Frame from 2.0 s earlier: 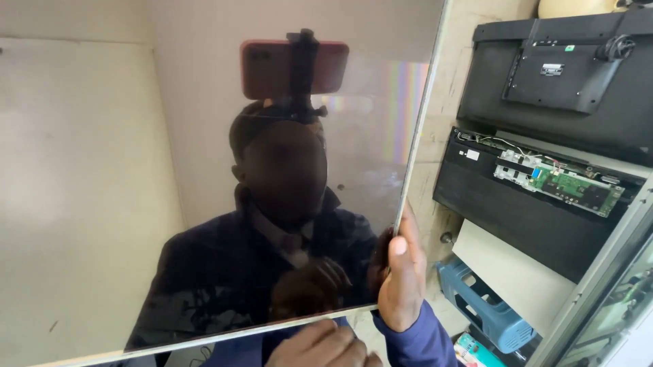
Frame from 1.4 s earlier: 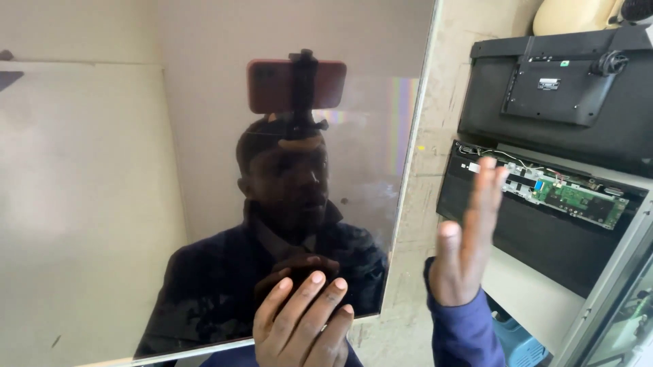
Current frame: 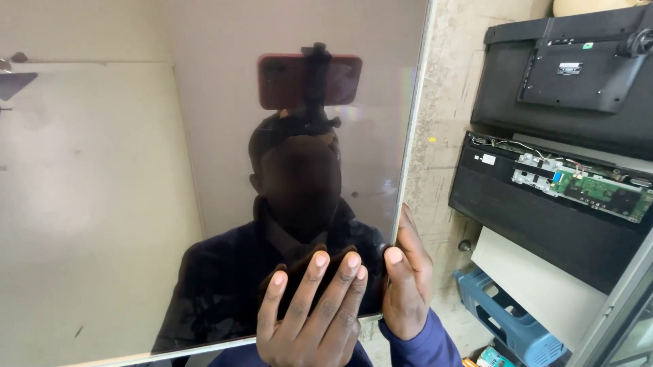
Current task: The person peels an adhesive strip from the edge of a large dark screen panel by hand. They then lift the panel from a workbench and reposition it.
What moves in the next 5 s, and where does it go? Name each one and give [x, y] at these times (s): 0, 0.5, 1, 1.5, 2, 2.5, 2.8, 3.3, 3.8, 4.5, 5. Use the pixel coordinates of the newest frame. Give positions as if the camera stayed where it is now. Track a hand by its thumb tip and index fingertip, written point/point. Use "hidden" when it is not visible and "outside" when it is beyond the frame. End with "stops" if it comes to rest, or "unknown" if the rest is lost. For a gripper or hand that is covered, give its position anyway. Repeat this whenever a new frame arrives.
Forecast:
right hand: [391, 247]/[383, 198] [396, 243]/[381, 195] [409, 237]/[384, 194] [413, 238]/[389, 194] [406, 256]/[386, 196] [400, 255]/[390, 200] [408, 240]/[385, 200] [399, 252]/[389, 206] [398, 246]/[386, 205] [418, 248]/[390, 203] [414, 247]/[413, 216]

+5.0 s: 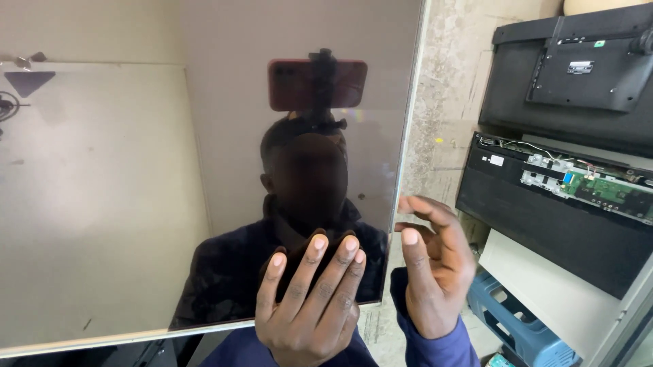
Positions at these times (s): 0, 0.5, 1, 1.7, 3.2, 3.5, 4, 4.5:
left hand: [332, 287]/[361, 247] [335, 281]/[360, 248] [336, 279]/[359, 247] [332, 284]/[361, 246] [336, 286]/[363, 246] [336, 286]/[363, 246] [336, 285]/[365, 248] [340, 267]/[359, 246]
right hand: [410, 231]/[411, 202] [392, 229]/[396, 243] [402, 225]/[397, 242] [398, 237]/[411, 180] [412, 222]/[385, 175] [396, 225]/[387, 179] [398, 233]/[399, 231] [400, 226]/[395, 246]

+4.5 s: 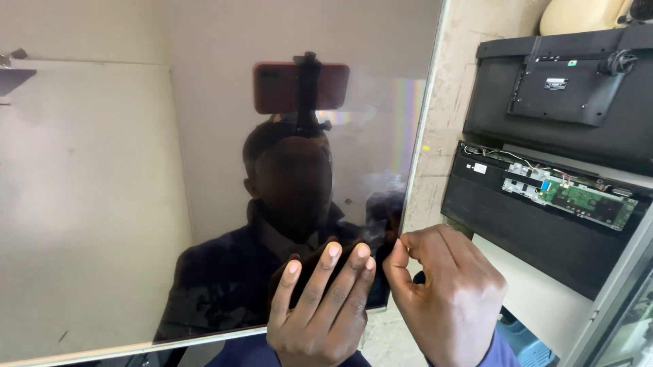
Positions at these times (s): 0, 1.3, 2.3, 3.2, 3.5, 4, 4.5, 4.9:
left hand: [359, 276]/[375, 255] [354, 290]/[378, 255] [410, 234]/[405, 243] [382, 248]/[385, 251] [380, 246]/[381, 251] [378, 242]/[379, 252] [373, 242]/[381, 250] [376, 240]/[384, 248]
right hand: [411, 236]/[408, 255] [412, 239]/[413, 257] [422, 245]/[418, 257] [407, 232]/[409, 249] [410, 227]/[411, 251] [408, 230]/[411, 253] [400, 239]/[407, 220] [403, 233]/[405, 199]

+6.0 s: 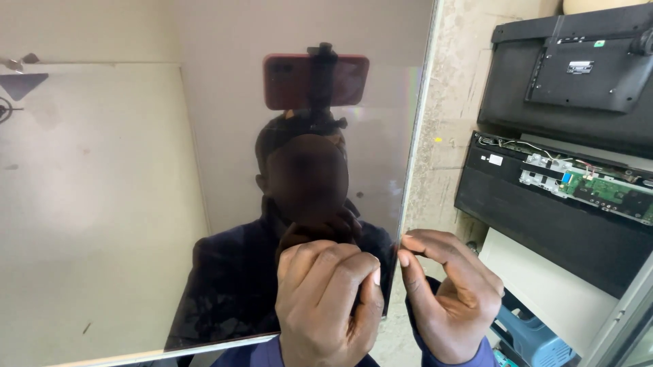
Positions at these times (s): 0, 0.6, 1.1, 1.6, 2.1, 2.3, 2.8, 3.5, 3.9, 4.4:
left hand: [368, 260]/[374, 268] [366, 265]/[372, 268] [368, 261]/[371, 264] [368, 260]/[373, 267] [378, 248]/[385, 258] [376, 250]/[384, 257] [378, 255]/[380, 258] [370, 255]/[374, 261] stops
right hand: [401, 251]/[405, 239] [405, 240]/[403, 258] [401, 243]/[404, 255] [405, 245]/[407, 258] [423, 258]/[409, 268] [407, 244]/[405, 257] [404, 242]/[402, 252] [409, 242]/[404, 259] [409, 239]/[405, 256] [399, 243]/[396, 190]

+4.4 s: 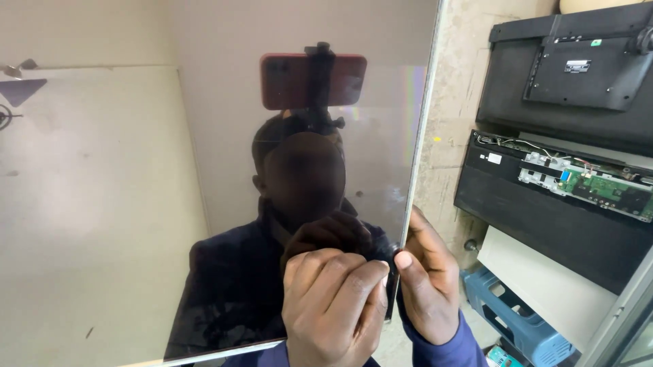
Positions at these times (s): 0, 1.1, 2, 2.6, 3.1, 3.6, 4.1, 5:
large dark glossy screen panel: [213, 177] [213, 177] [213, 177] [135, 126] [83, 50] [101, 39] [94, 45] [85, 48]
left hand: [376, 262]/[381, 269] [374, 263]/[383, 271] [375, 265]/[383, 271] [430, 345]/[409, 331] [435, 242]/[444, 232] [429, 237]/[447, 235] stops
right hand: [402, 252]/[398, 198] [432, 244]/[398, 198] [420, 250]/[414, 262] [401, 293]/[402, 230] [402, 289]/[405, 223] [407, 289]/[410, 223] [406, 290]/[410, 225] [407, 294]/[412, 228]

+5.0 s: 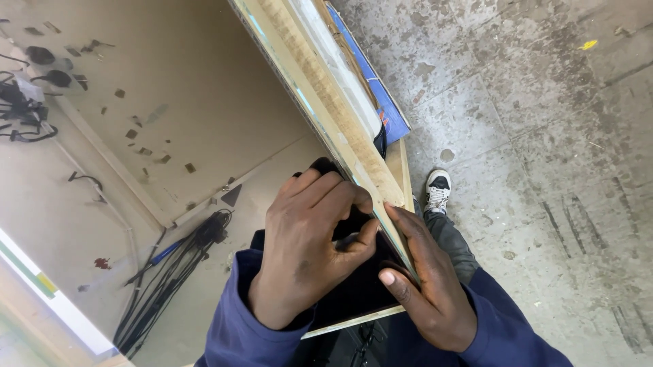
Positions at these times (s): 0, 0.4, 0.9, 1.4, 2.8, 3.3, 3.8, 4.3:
large dark glossy screen panel: [169, 188] [168, 189] [167, 189] [167, 188] [167, 190] [168, 191] [172, 193] [203, 217]
thin adhesive strip: hidden hidden hidden hidden hidden hidden [348, 195] [339, 212]
left hand: [366, 217]/[365, 213] [369, 216]/[364, 214] [368, 220]/[363, 212] [371, 216]/[359, 215] [366, 208]/[358, 215] [369, 213]/[357, 216] [340, 187]/[339, 184] [306, 192]/[316, 194]
right hand: [385, 272]/[387, 207] [384, 269]/[388, 206] [383, 271]/[388, 207] [383, 271]/[387, 206] [380, 270]/[385, 205] [382, 269]/[385, 206] [386, 266]/[390, 192] [354, 220]/[351, 193]

